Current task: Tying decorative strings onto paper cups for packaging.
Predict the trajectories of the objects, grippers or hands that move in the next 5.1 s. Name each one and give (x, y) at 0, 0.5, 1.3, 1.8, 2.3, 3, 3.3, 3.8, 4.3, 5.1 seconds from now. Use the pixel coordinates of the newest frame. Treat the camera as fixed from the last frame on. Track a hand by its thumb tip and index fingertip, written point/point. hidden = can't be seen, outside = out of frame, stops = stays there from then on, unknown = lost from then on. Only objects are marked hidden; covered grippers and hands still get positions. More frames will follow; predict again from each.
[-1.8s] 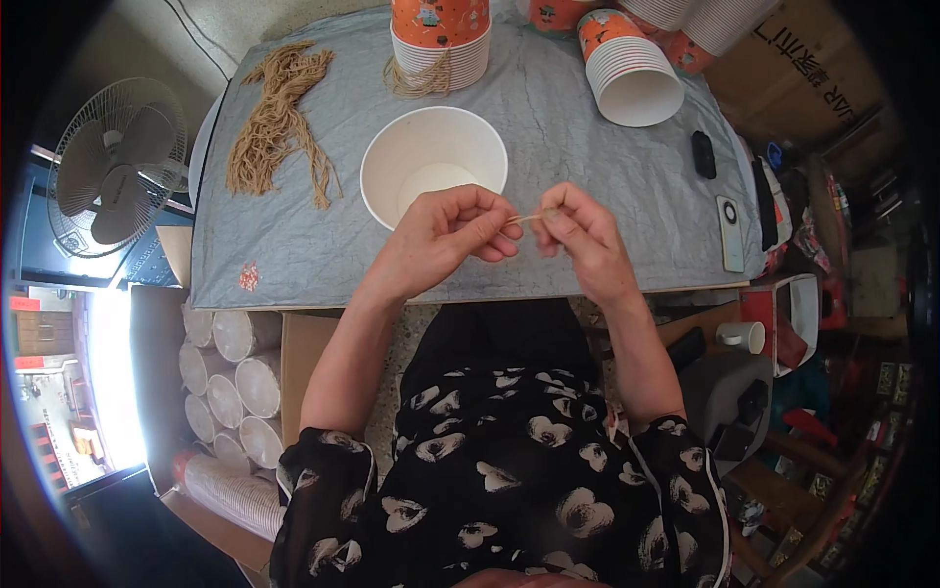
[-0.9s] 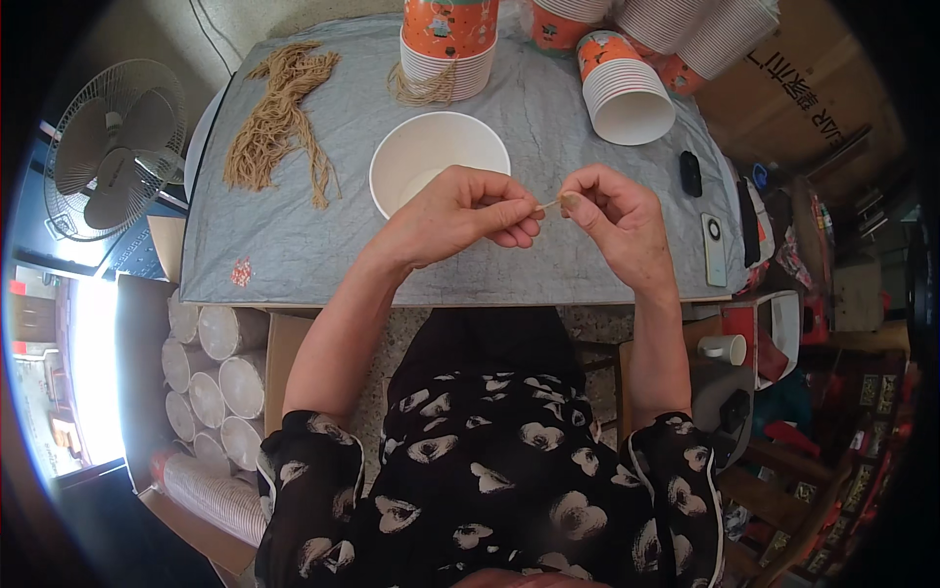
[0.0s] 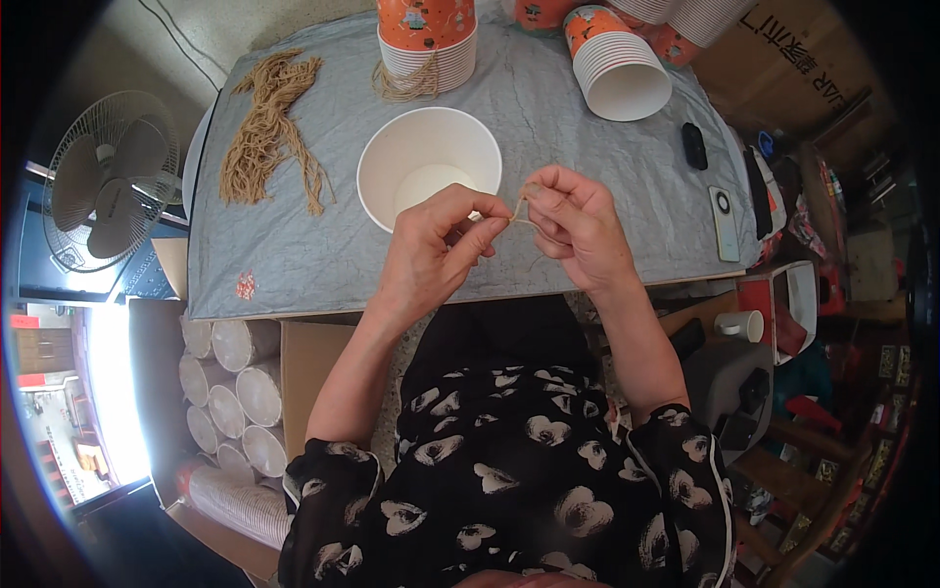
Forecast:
piece of jute twine: (517, 213) (519, 225) (504, 209) (502, 216) (503, 216) (509, 224) (512, 229) (506, 234) (511, 233) (514, 228)
left hand: (499, 227)/(502, 216) (500, 226)/(501, 208) (491, 214)/(491, 206) (483, 207)/(498, 207) (495, 221)/(497, 213) (499, 229)/(502, 220) (503, 235)/(507, 228) (498, 234)/(496, 228) (497, 235)/(494, 229) (495, 226)/(501, 213)
right hand: (536, 190)/(528, 193) (519, 199)/(515, 207) (506, 237)/(513, 215) (516, 225)/(517, 217) (512, 230)/(516, 222) (522, 217)/(514, 221) (520, 216)/(509, 214) (514, 230)/(508, 224) (523, 221)/(513, 226) (528, 214)/(522, 218)

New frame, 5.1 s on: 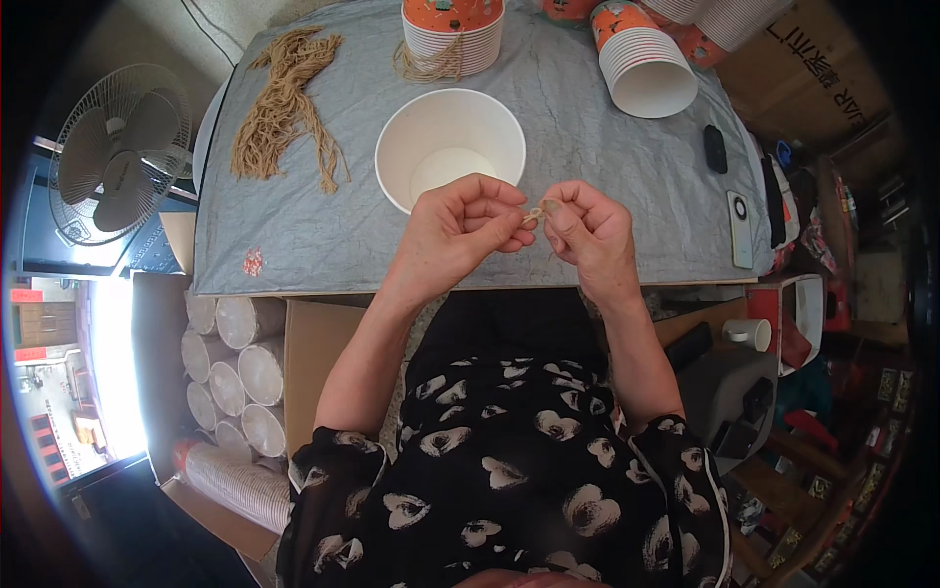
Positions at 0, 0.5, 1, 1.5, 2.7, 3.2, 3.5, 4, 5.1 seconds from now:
orange paper tub with white inside: (449, 148) (449, 148) (449, 148) (449, 148) (449, 148) (448, 152) (422, 147) (442, 168) (442, 168)
piece of jute twine: (535, 216) (550, 205) (540, 169) (554, 205) (583, 207) (594, 197) (589, 186) (569, 244) (552, 248)
left hand: (516, 213)/(522, 201) (529, 211)/(537, 196) (538, 179)/(528, 177) (539, 210)/(533, 208) (522, 212)/(526, 201) (504, 212)/(500, 197) (511, 182)/(499, 165) (566, 275)/(547, 220) (491, 272)/(488, 269)
right hand: (550, 203)/(543, 207) (567, 197)/(559, 202) (423, 331)/(412, 334) (399, 371)/(401, 372) (639, 222)/(631, 218) (690, 214)/(679, 206) (666, 218)/(654, 212) (605, 237)/(588, 230) (617, 225)/(603, 220)

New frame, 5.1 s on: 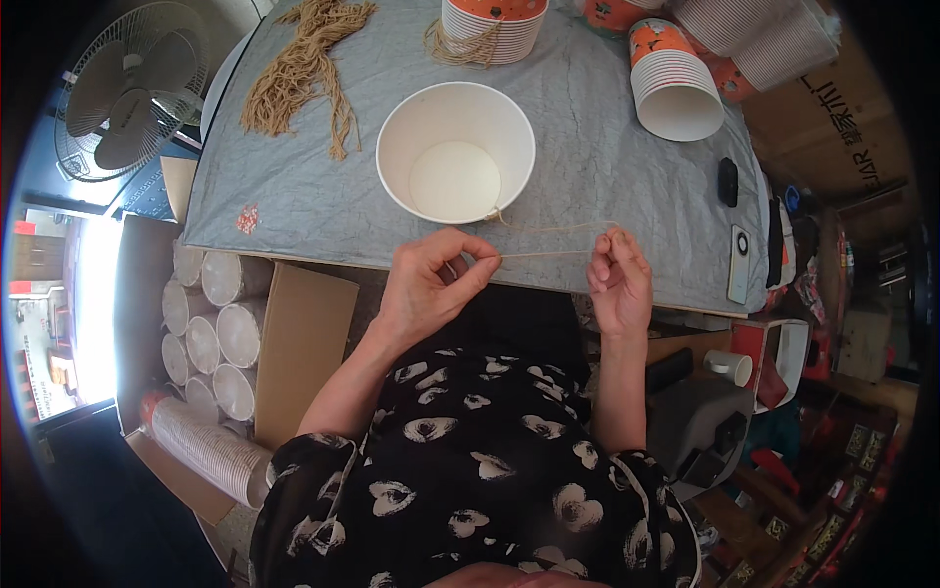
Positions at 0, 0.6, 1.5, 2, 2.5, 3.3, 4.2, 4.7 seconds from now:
orange paper tub with white inside: (455, 153) (455, 153) (455, 143) (470, 132) (461, 178) (469, 185) (455, 164) (463, 171)
piece of jute twine: (555, 251) (511, 267) (611, 192) (538, 167) (445, 176) (477, 184) (438, 161) (472, 168)
left hand: (491, 266)/(489, 262) (495, 269)/(498, 260) (417, 211)/(411, 186) (412, 182)/(408, 149) (429, 265)/(436, 250) (439, 270)/(441, 260) (447, 246)/(466, 232) (453, 247)/(455, 235)
right hand: (622, 239)/(609, 232) (521, 273)/(510, 264) (623, 223)/(629, 210) (553, 237)/(558, 237) (481, 232)/(485, 229) (488, 245)/(493, 247) (503, 255)/(499, 244) (499, 254)/(501, 249)

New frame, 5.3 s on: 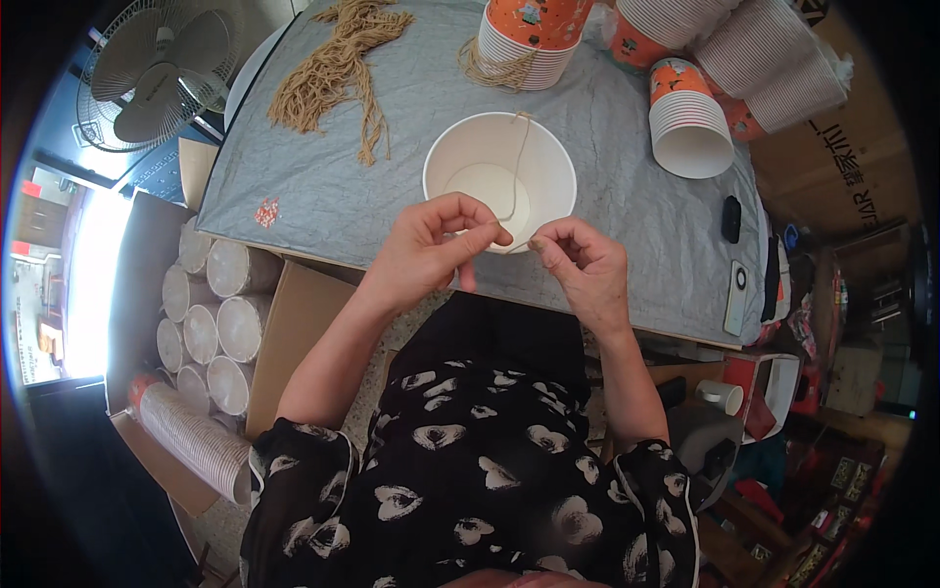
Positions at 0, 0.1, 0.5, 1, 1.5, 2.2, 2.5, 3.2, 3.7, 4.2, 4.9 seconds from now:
orange paper tub with white inside: (501, 178) (501, 178) (507, 172) (496, 189) (498, 194) (495, 184) (499, 184) (515, 183) (516, 178) (521, 190) (522, 189)
piece of jute twine: (515, 184) (508, 183) (522, 179) (510, 202) (517, 217) (535, 208) (536, 209) (527, 202) (518, 196) (513, 197) (510, 214)
left hand: (495, 231)/(498, 234) (496, 222)/(499, 225) (518, 223)/(530, 223) (496, 226)/(492, 173) (495, 228)/(505, 210) (513, 219)/(528, 231) (513, 220)/(529, 232) (512, 213)/(513, 202) (507, 213)/(510, 200) (493, 204)/(493, 195) (498, 221)/(500, 210)
right hand: (539, 245)/(538, 243) (541, 245)/(538, 244) (538, 241)/(542, 232) (535, 213)/(534, 213) (539, 206)/(536, 203) (551, 200)/(547, 203) (552, 203)/(553, 206) (533, 174)/(532, 182) (520, 188)/(523, 203) (526, 224)/(528, 206) (521, 225)/(522, 216)

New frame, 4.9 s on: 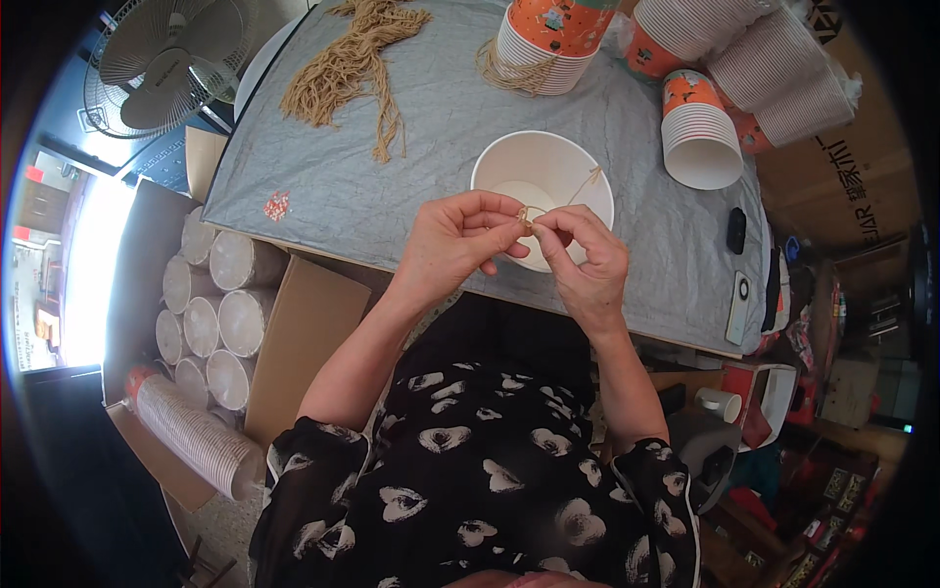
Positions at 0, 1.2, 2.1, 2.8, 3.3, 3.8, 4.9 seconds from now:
orange paper tub with white inside: (542, 194) (540, 196) (540, 194) (544, 194) (546, 194) (549, 187) (627, 116)
piece of jute twine: (529, 218) (541, 222) (538, 228) (540, 221) (542, 224) (554, 213) (563, 88)
left hand: (517, 224)/(519, 213) (528, 228)/(531, 222) (527, 230)/(526, 226) (526, 223)/(532, 222) (528, 233)/(543, 234) (546, 222)/(548, 227) (542, 130)/(556, 127)
right hand: (540, 229)/(541, 221) (549, 217)/(544, 221) (545, 225)/(544, 230) (553, 219)/(546, 221) (558, 210)/(552, 209) (564, 212)/(558, 210) (697, 174)/(684, 128)

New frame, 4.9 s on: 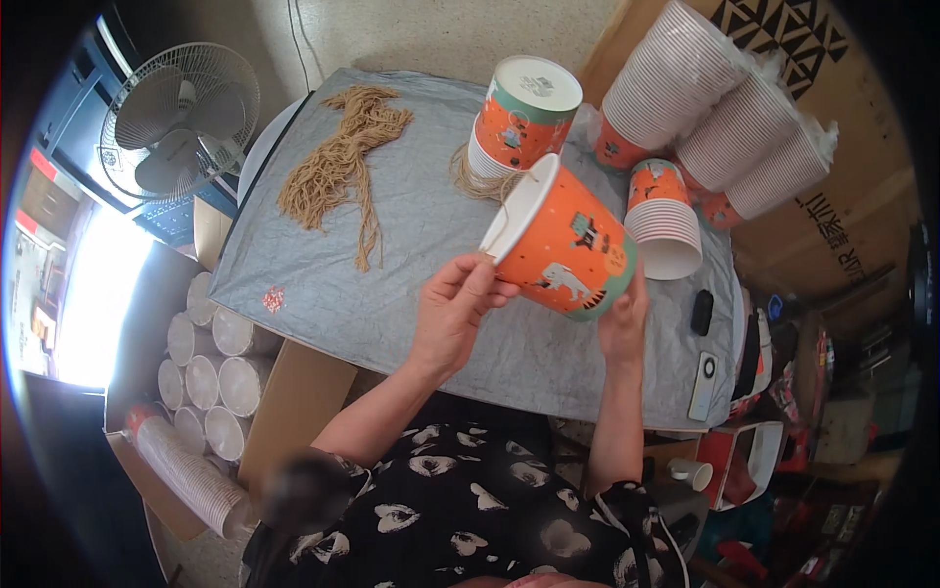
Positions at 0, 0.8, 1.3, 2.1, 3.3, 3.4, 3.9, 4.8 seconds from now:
orange paper tub with white inside: (562, 243) (589, 65) (537, 75) (522, 110) (517, 116) (513, 115) (509, 116) (515, 108)
piece of jute twine: (504, 220) (475, 91) (483, 134) (476, 176) (458, 165) hidden hidden hidden
left hand: (480, 268)/(495, 261) (445, 46)/(461, 42) (443, 93)/(452, 92) (461, 130)/(457, 143) (456, 130)/(453, 132) (460, 115)/(460, 116) (470, 106)/(479, 107) (633, 243)/(630, 235)
right hand: (625, 294)/(629, 236) (653, 67)/(655, 23) (552, 68)/(551, 16) (513, 101)/(529, 53) (508, 118)/(523, 63) (506, 120)/(519, 65) (504, 120)/(522, 67) (688, 265)/(695, 262)

